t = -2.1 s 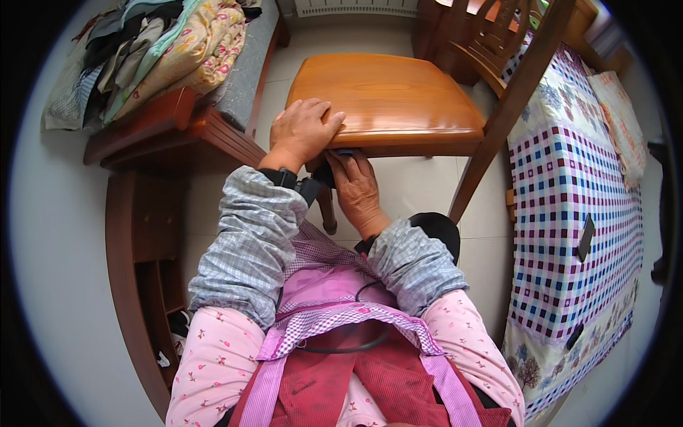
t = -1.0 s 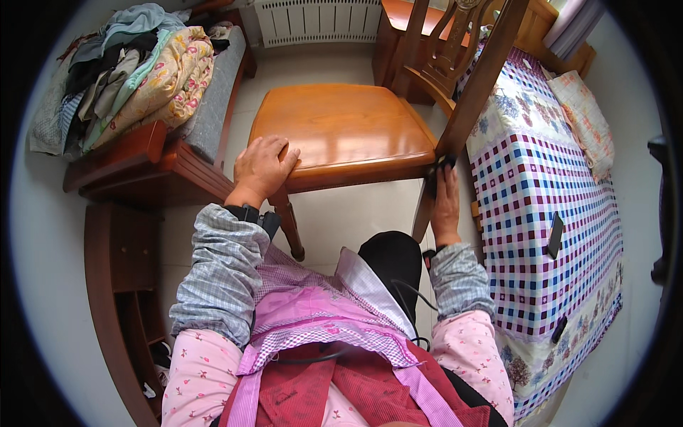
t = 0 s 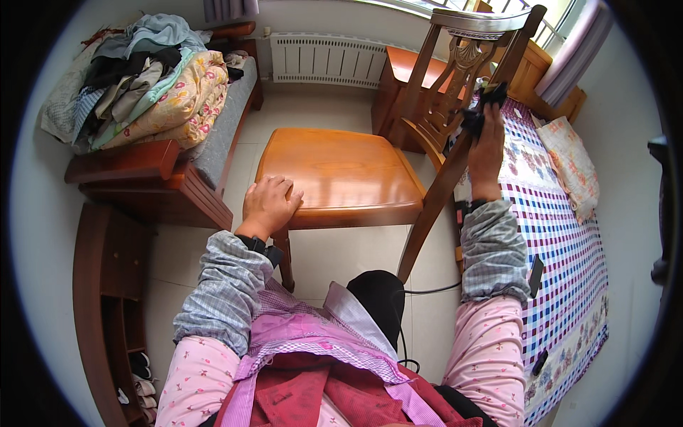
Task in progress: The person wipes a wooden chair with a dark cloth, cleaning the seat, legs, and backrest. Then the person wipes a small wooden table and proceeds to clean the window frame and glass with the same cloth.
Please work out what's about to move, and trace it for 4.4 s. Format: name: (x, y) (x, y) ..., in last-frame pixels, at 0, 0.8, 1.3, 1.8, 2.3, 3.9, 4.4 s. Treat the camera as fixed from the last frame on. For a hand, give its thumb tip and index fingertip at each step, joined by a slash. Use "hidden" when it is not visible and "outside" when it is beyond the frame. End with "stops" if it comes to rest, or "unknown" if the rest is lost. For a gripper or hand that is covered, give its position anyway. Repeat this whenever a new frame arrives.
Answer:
dark cloth: (482, 110) (521, 61) (522, 62) (525, 65) (520, 67) (493, 165) (542, 42)
left hand: (297, 193)/(289, 185) (296, 208)/(287, 198) (299, 213)/(290, 198) (301, 216)/(291, 201) (299, 216)/(289, 201) (285, 218)/(276, 201) (284, 216)/(276, 199)
right hand: (477, 133)/(487, 104) (513, 69)/(531, 51) (513, 71)/(538, 54) (513, 75)/(538, 58) (509, 80)/(534, 61) (490, 175)/(503, 159) (538, 50)/(544, 31)

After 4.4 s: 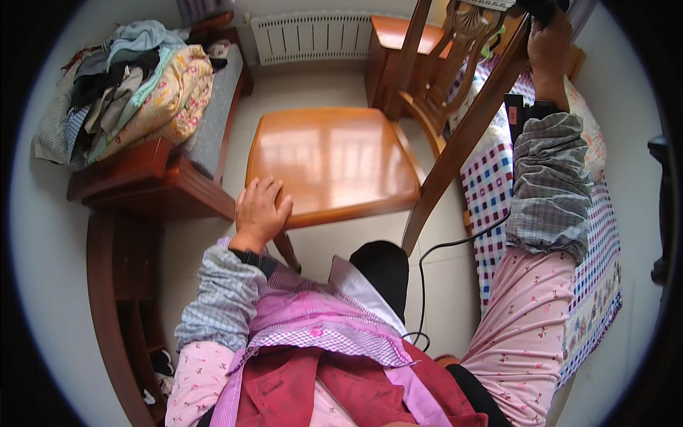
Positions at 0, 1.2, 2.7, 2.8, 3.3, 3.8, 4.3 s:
dark cloth: (539, 9) (424, 215) (306, 209) (316, 218) (295, 250) (288, 142) (298, 162)
left hand: (287, 199)/(277, 183) (292, 163)/(282, 154) (302, 155)/(290, 153) (302, 155)/(290, 154) (305, 161)/(294, 158) (293, 158)/(287, 153) (294, 159)/(283, 151)
right hand: (535, 17)/outside (413, 217)/(435, 209) (318, 209)/(303, 192) (327, 216)/(312, 200) (298, 241)/(287, 229) (295, 162)/(293, 128) (482, 85)/(508, 83)

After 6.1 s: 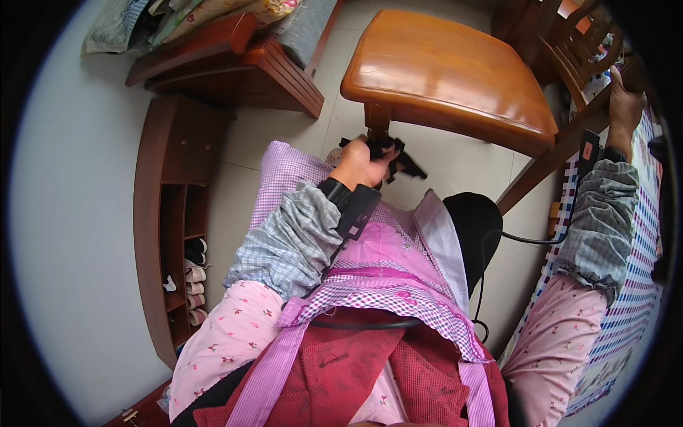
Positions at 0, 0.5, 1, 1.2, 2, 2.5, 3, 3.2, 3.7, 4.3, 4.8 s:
wooden chair: (470, 80) (469, 79) (469, 78) (468, 79) (468, 67) (455, 95) (445, 95) (444, 104) (460, 113) (464, 116) (454, 94)
dark cloth: (386, 153) (355, 165) (372, 182) (375, 177) (344, 58) (328, 109) (325, 137) (332, 151) (300, 62) (336, 64) (327, 98)
left hand: (362, 136)/(377, 135) (360, 166)/(351, 149) (385, 192)/(369, 168) (383, 179)/(371, 171) (364, 53)/(364, 66) (343, 97)/(343, 111) (338, 122)/(351, 134) (347, 137)/(360, 147) (309, 64)/(293, 51) (347, 67)/(333, 63) (341, 98)/(323, 101)

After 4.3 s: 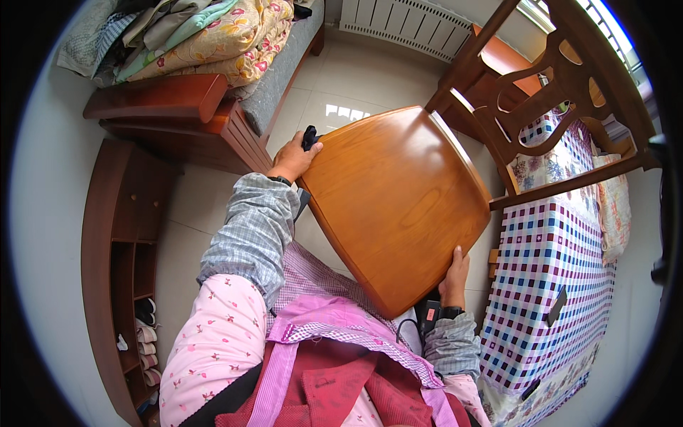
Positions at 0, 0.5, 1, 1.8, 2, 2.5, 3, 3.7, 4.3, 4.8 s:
wooden chair: (422, 192) (414, 172) (425, 187) (437, 193) stops
dark cloth: (309, 138) (301, 174) (318, 216) (370, 172) (380, 153) (385, 142) (344, 239) (493, 278) (433, 247) (388, 191)
left hand: (321, 144)/(304, 135) (317, 176)/(297, 176) (332, 224)/(317, 226) (376, 202)/(361, 170) (385, 169)/(372, 143) (391, 147)/(379, 125) (348, 273)/(337, 238) (380, 245)/(370, 216) (377, 222)/(358, 196) (379, 230)/(361, 202)
right hand: (459, 247)/(457, 242) (474, 207)/(468, 204) (467, 222)/(479, 208) (436, 251)/(448, 235) (434, 256)/(447, 238) (432, 256)/(445, 239) (435, 246)/(446, 232) (489, 281)/(500, 270) (421, 268)/(432, 248) (383, 218)/(380, 197)

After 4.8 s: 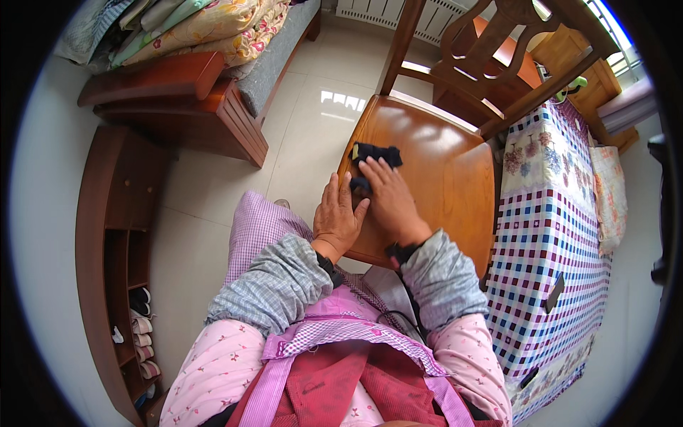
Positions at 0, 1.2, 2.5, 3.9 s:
wooden chair: (429, 160) (421, 173) (428, 153) (443, 117)
dark cloth: (374, 162) (493, 246) (513, 242) (473, 173)
left hand: (365, 201)/(345, 172) (354, 195)/(333, 170) (340, 165)/(340, 168) (352, 105)/(348, 104)
right hand: (369, 191)/(366, 168) (485, 248)/(493, 243) (506, 235)/(504, 236) (464, 202)/(469, 178)

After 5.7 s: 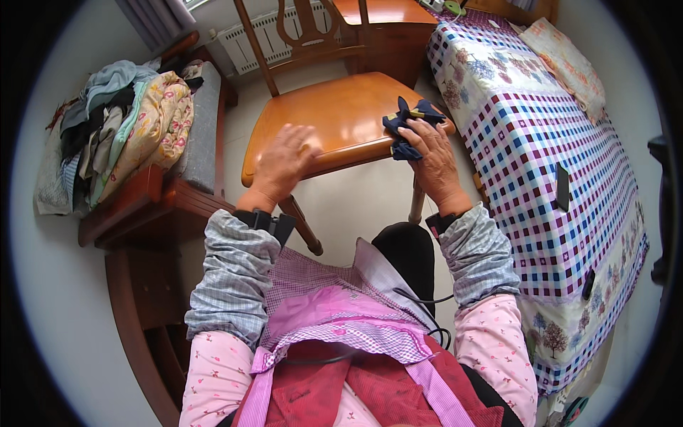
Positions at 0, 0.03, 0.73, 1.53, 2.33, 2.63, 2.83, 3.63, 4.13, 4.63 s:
dark cloth: (410, 126) (410, 125) (446, 109) (423, 139) (444, 138) (446, 179) (441, 160) (424, 188) (410, 179) (411, 199)
left hand: (299, 150)/(291, 129) (314, 159)/(305, 132) (304, 166)/(316, 138) (327, 153)/(313, 117) (325, 153)/(314, 121) (324, 151)/(315, 119) (323, 148)/(313, 116) (324, 149)/(317, 117) (321, 148)/(317, 117) (319, 143)/(315, 113)
right hand: (409, 153)/(403, 129) (409, 153)/(403, 128) (441, 117)/(441, 114) (418, 154)/(423, 134) (438, 136)/(441, 127) (445, 173)/(448, 166) (430, 162)/(431, 153) (425, 187)/(424, 178) (409, 190)/(403, 177) (413, 204)/(407, 200)

